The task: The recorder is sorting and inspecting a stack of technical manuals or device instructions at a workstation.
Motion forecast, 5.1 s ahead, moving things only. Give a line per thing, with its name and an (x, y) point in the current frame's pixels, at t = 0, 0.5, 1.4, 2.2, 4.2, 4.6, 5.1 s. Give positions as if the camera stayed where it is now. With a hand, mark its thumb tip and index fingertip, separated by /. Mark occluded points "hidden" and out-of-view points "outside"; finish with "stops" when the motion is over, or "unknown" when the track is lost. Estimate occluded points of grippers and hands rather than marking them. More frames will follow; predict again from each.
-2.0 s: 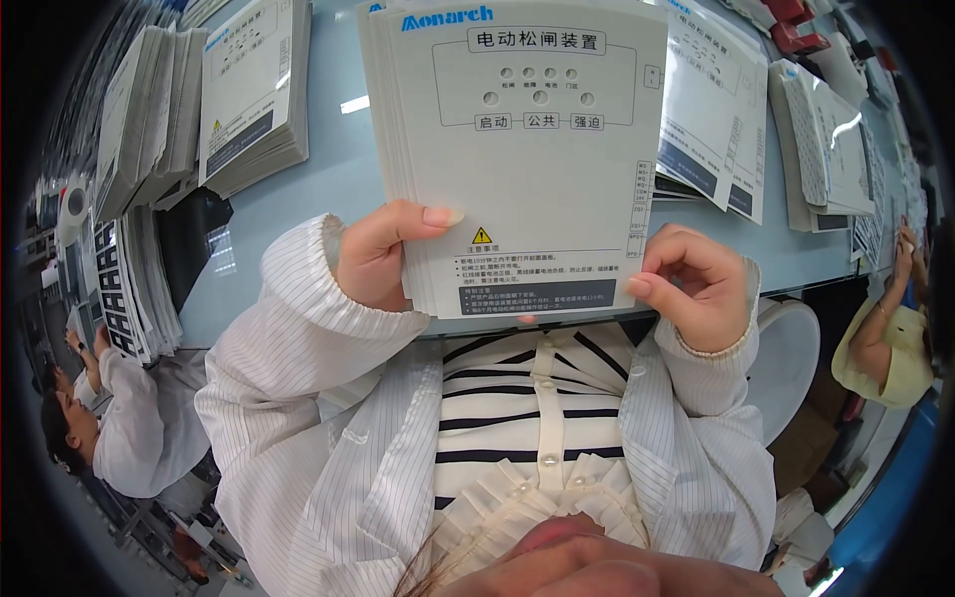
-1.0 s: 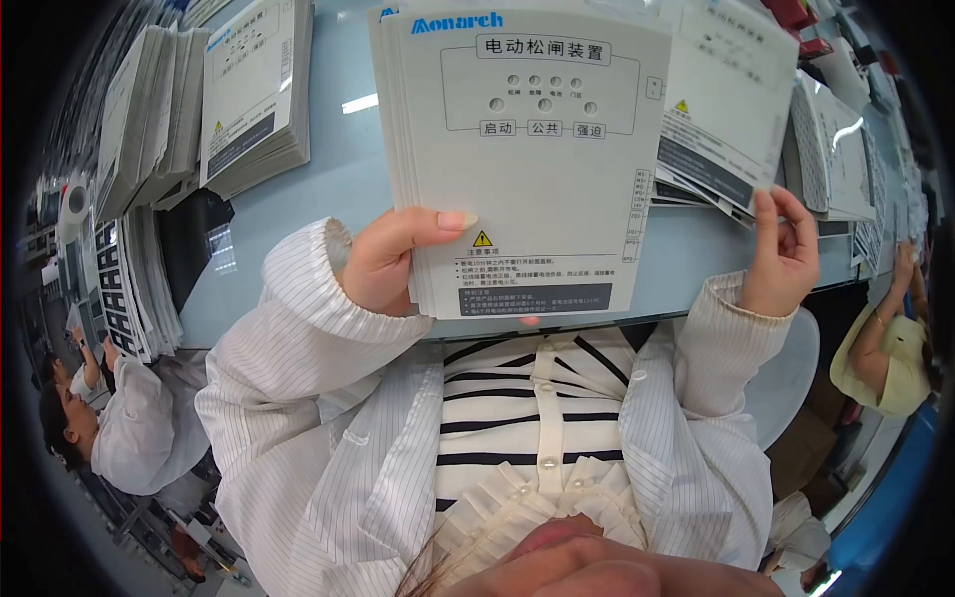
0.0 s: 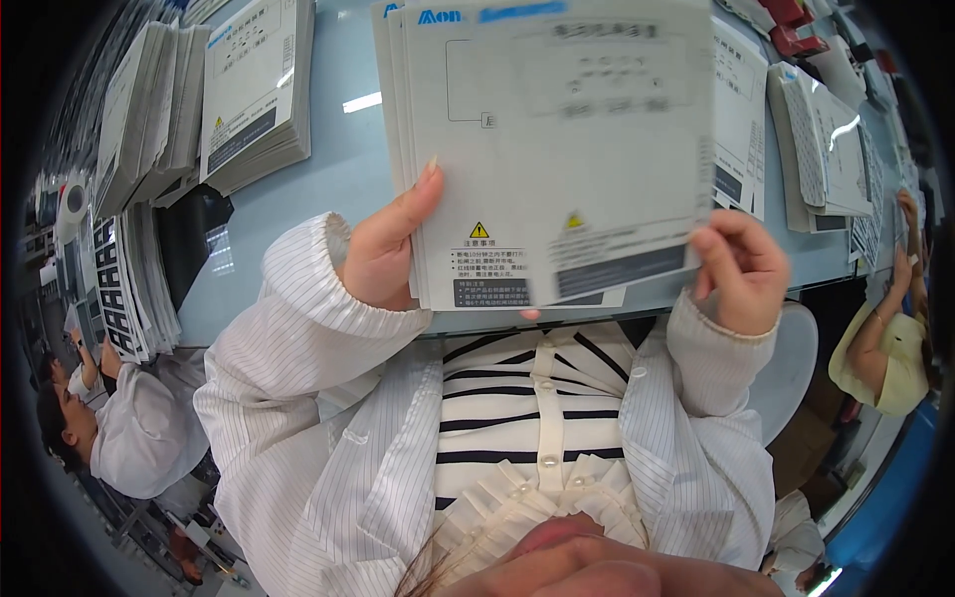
bundle of Monarch instruction panels: (470, 164) (519, 160) (445, 167) (521, 161) (524, 166) (503, 160) (511, 158)
Monarch instruction panel: (609, 149) (717, 113) (717, 113) hidden hidden hidden hidden
Monarch instruction panel: hidden (537, 160) (565, 163) (713, 108) hidden hidden hidden
Monarch instruction panel: hidden hidden hidden (536, 162) (726, 122) hidden hidden
Monarch instruction panel: hidden hidden hidden hidden (544, 169) (713, 120) (719, 114)
left hand: (430, 159)/(506, 150) (442, 165)/(515, 153) (414, 154)/(496, 133) (399, 146)/(507, 132) (407, 147)/(515, 140) (397, 146)/(512, 134) (402, 146)/(512, 131)
right hand: (696, 238)/(697, 226) (769, 194)/(782, 186) (666, 261)/(668, 251) (689, 229)/(702, 209) (633, 268)/(634, 266) (742, 213)/(742, 200) (727, 207)/(744, 194)

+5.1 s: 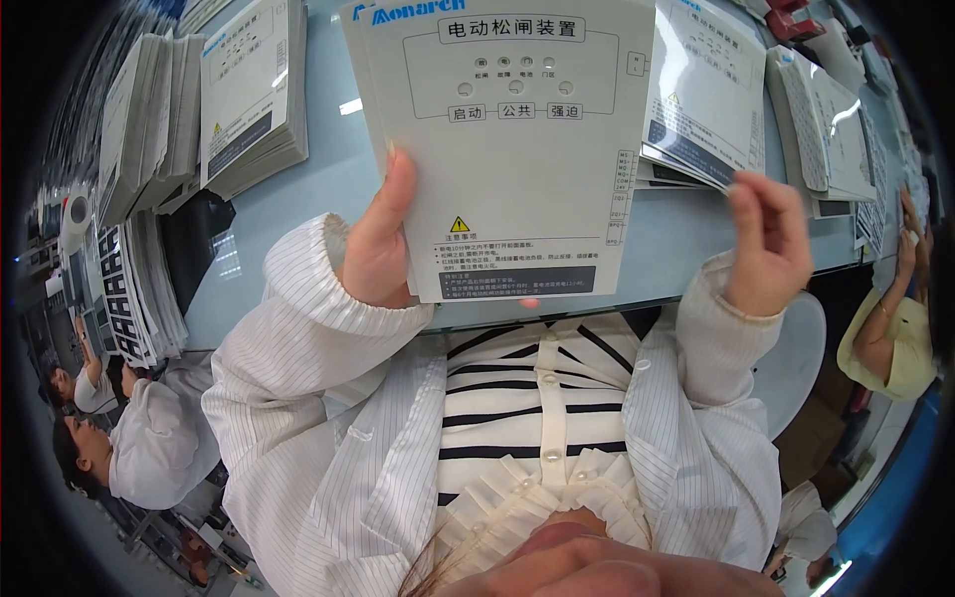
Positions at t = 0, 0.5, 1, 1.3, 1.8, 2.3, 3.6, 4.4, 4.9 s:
bundle of Monarch instruction panels: (501, 152) (505, 156) (497, 148) (503, 149) (513, 151) (646, 89) (701, 91) stops
thick bundle of Monarch instruction panels: (249, 90) (249, 90) (249, 90) (249, 90) (249, 90) (249, 90) (249, 75) (557, 105) (539, 152)
Monarch instruction panel: (510, 152) (515, 156) (713, 89) (699, 95) (699, 95) hidden hidden hidden hidden
right hand: (722, 190)/(738, 176) (611, 264)/(613, 264) (759, 186)/(759, 172) (748, 175)/(770, 158) (597, 266)/(599, 251) (729, 197)/(728, 179) (731, 181)/(745, 170) (536, 232)/(519, 164) (632, 217)/(585, 160)

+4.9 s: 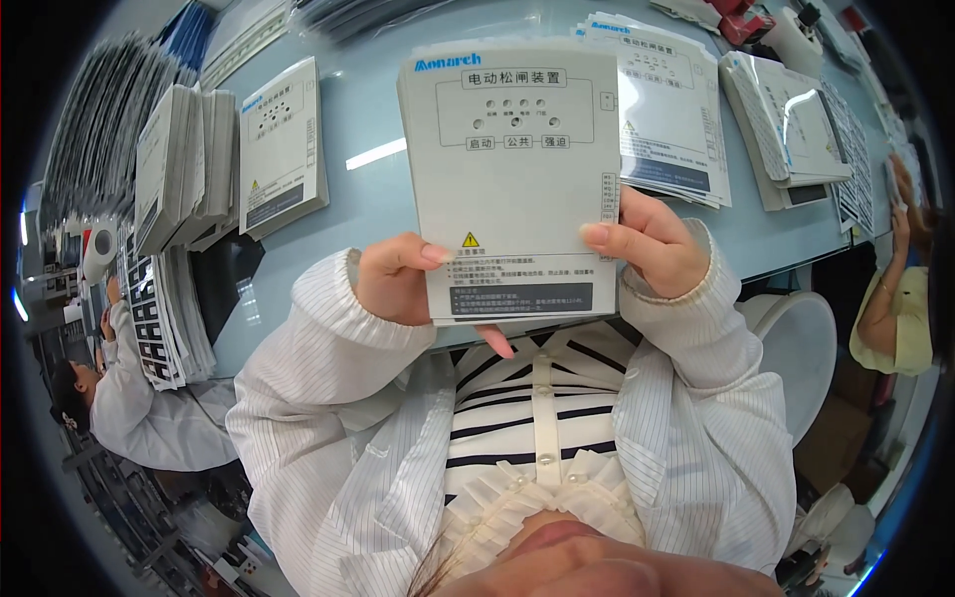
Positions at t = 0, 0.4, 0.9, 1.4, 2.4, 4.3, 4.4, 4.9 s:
thick bundle of Monarch instruction panels: (516, 187) (501, 178) (497, 181) (496, 180) (508, 182) (482, 190) (466, 190) (497, 187)
Monarch instruction panel: hidden hidden hidden (511, 180) (659, 108) hidden hidden hidden
Monarch instruction panel: hidden hidden hidden hidden (518, 181) (659, 109) hidden hidden
Monarch instruction panel: hidden hidden hidden hidden hidden (526, 179) (603, 136) (657, 113)
left hand: (439, 251)/(522, 234) (446, 256)/(521, 212) (429, 240)/(501, 184) (433, 240)/(499, 181) (440, 242)/(493, 200) (439, 244)/(483, 214) stops
right hand: (597, 231)/(558, 190) (612, 226)/(613, 187) (615, 252)/(621, 244) (618, 252)/(620, 246) (622, 259)/(620, 258) (631, 249)/(634, 249) (678, 218)/(678, 215) (714, 179)/(731, 169)

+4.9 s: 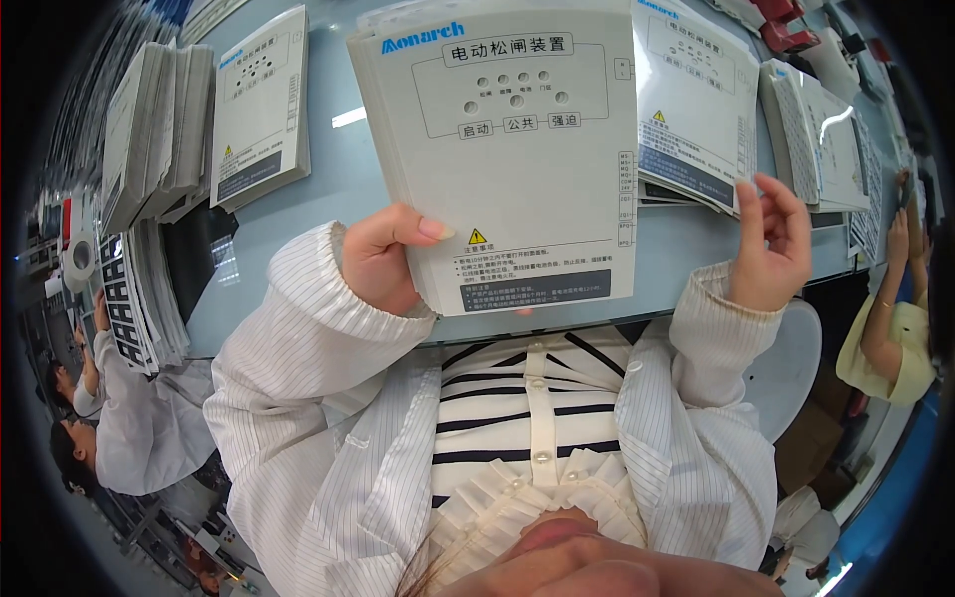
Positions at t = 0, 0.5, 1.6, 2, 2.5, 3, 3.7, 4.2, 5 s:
thick bundle of Monarch instruction panels: (507, 167) (514, 170) (517, 168) (517, 170) (505, 163) (509, 166) (440, 168) (506, 163) (487, 167)
Monarch instruction panel: (513, 167) (523, 171) (702, 111) (702, 111) hidden hidden hidden hidden hidden
Monarch instruction panel: hidden hidden (526, 170) (533, 174) (717, 105) (702, 114) (702, 114) hidden hidden
Monarch instruction panel: hidden hidden hidden hidden (513, 163) (516, 166) (573, 154) (698, 109) (698, 109)
Monarch instruction panel: hidden hidden hidden hidden hidden hidden hidden (512, 160) (540, 159)
left hand: (426, 228)/(490, 191) (436, 231)/(494, 198) (469, 233)/(520, 195) (468, 234)/(519, 203) (442, 239)/(515, 197) (447, 232)/(514, 197) (440, 225)/(509, 184) (447, 226)/(513, 184) (455, 223)/(518, 194)
right hand: (741, 189)/(759, 181) (634, 267)/(640, 262) (639, 265)/(654, 255) (632, 276)/(639, 271) (753, 196)/(759, 184) (655, 250)/(666, 236) (684, 234)/(687, 225) (756, 188)/(768, 178) (646, 260)/(656, 238)

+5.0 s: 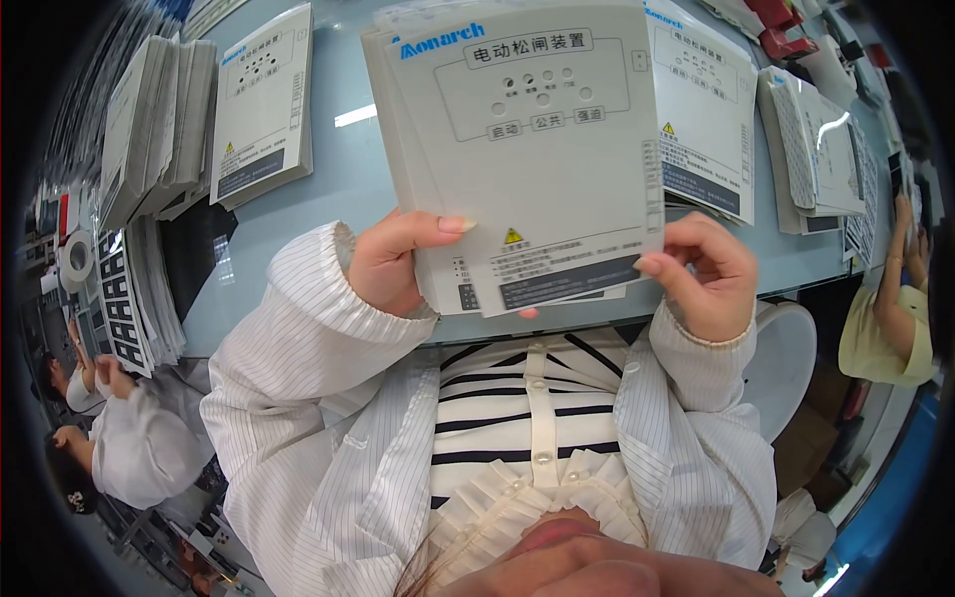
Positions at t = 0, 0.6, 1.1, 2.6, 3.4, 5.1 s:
thick bundle of Monarch instruction panels: (492, 167) (514, 161) (513, 160) (443, 169) (519, 165) (478, 168)
Monarch instruction panel: (543, 161) (712, 106) hidden hidden hidden hidden
Monarch instruction panel: hidden (524, 161) (730, 107) hidden hidden hidden
Monarch instruction panel: hidden hidden hidden (564, 161) (702, 113) hidden
Monarch instruction panel: hidden hidden hidden hidden (531, 166) (637, 132)
left hand: (461, 222)/(522, 195) (446, 210)/(518, 181) (447, 211)/(513, 177) (453, 200)/(515, 197) (468, 209)/(521, 186) (453, 200)/(520, 190)
right hand: (647, 262)/(657, 240) (751, 203)/(759, 189) (752, 200)/(760, 188) (671, 253)/(672, 244) (658, 259)/(674, 227) (694, 248)/(714, 222)

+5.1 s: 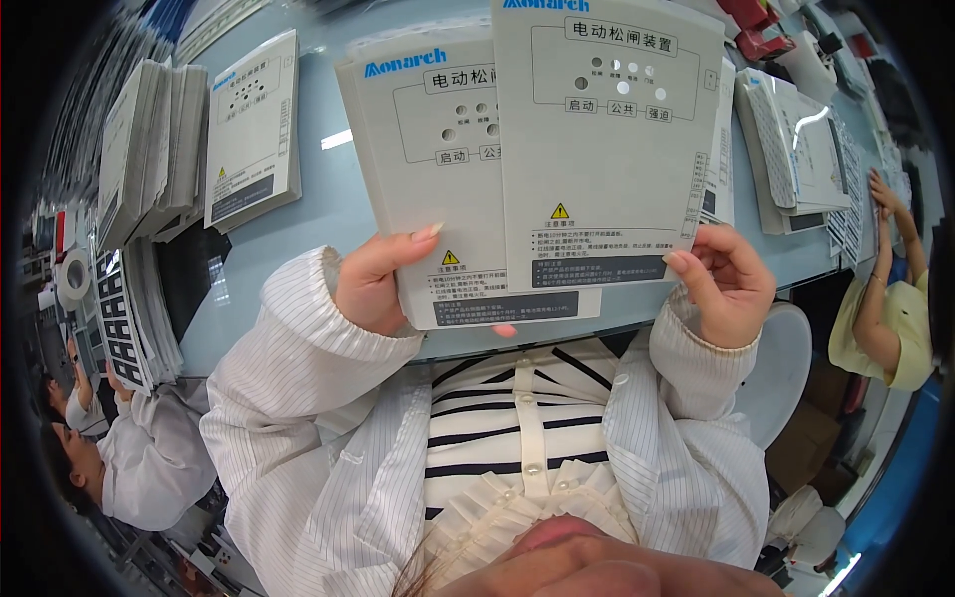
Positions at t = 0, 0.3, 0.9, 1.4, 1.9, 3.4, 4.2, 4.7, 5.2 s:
thick bundle of Monarch instruction panels: (455, 191) (483, 185) (493, 186) (499, 188) (485, 181) (490, 183) (477, 177) (484, 184) (476, 185)
Monarch instruction panel: (609, 146) (709, 109) (677, 121) (677, 121) hidden hidden hidden hidden hidden
Monarch instruction panel: hidden (488, 185) (500, 185) (517, 188) (673, 119) (672, 115) hidden hidden hidden
Monarch instruction panel: hidden hidden hidden hidden hidden (504, 181) (668, 125) stops
left hand: (431, 223)/(498, 210) (421, 232)/(494, 201) (425, 239)/(491, 209) (436, 233)/(499, 213) (429, 225)/(496, 202) (421, 232)/(489, 199) (417, 227)/(487, 195) (401, 220)/(480, 183) (410, 222)/(481, 192)
right hand: (674, 256)/(692, 229) (737, 200)/(751, 182) (613, 282)/(631, 261) (616, 275)/(621, 270) (726, 208)/(732, 198) (610, 274)/(612, 269) (728, 191)/(752, 178) (514, 365)/(478, 415) unknown

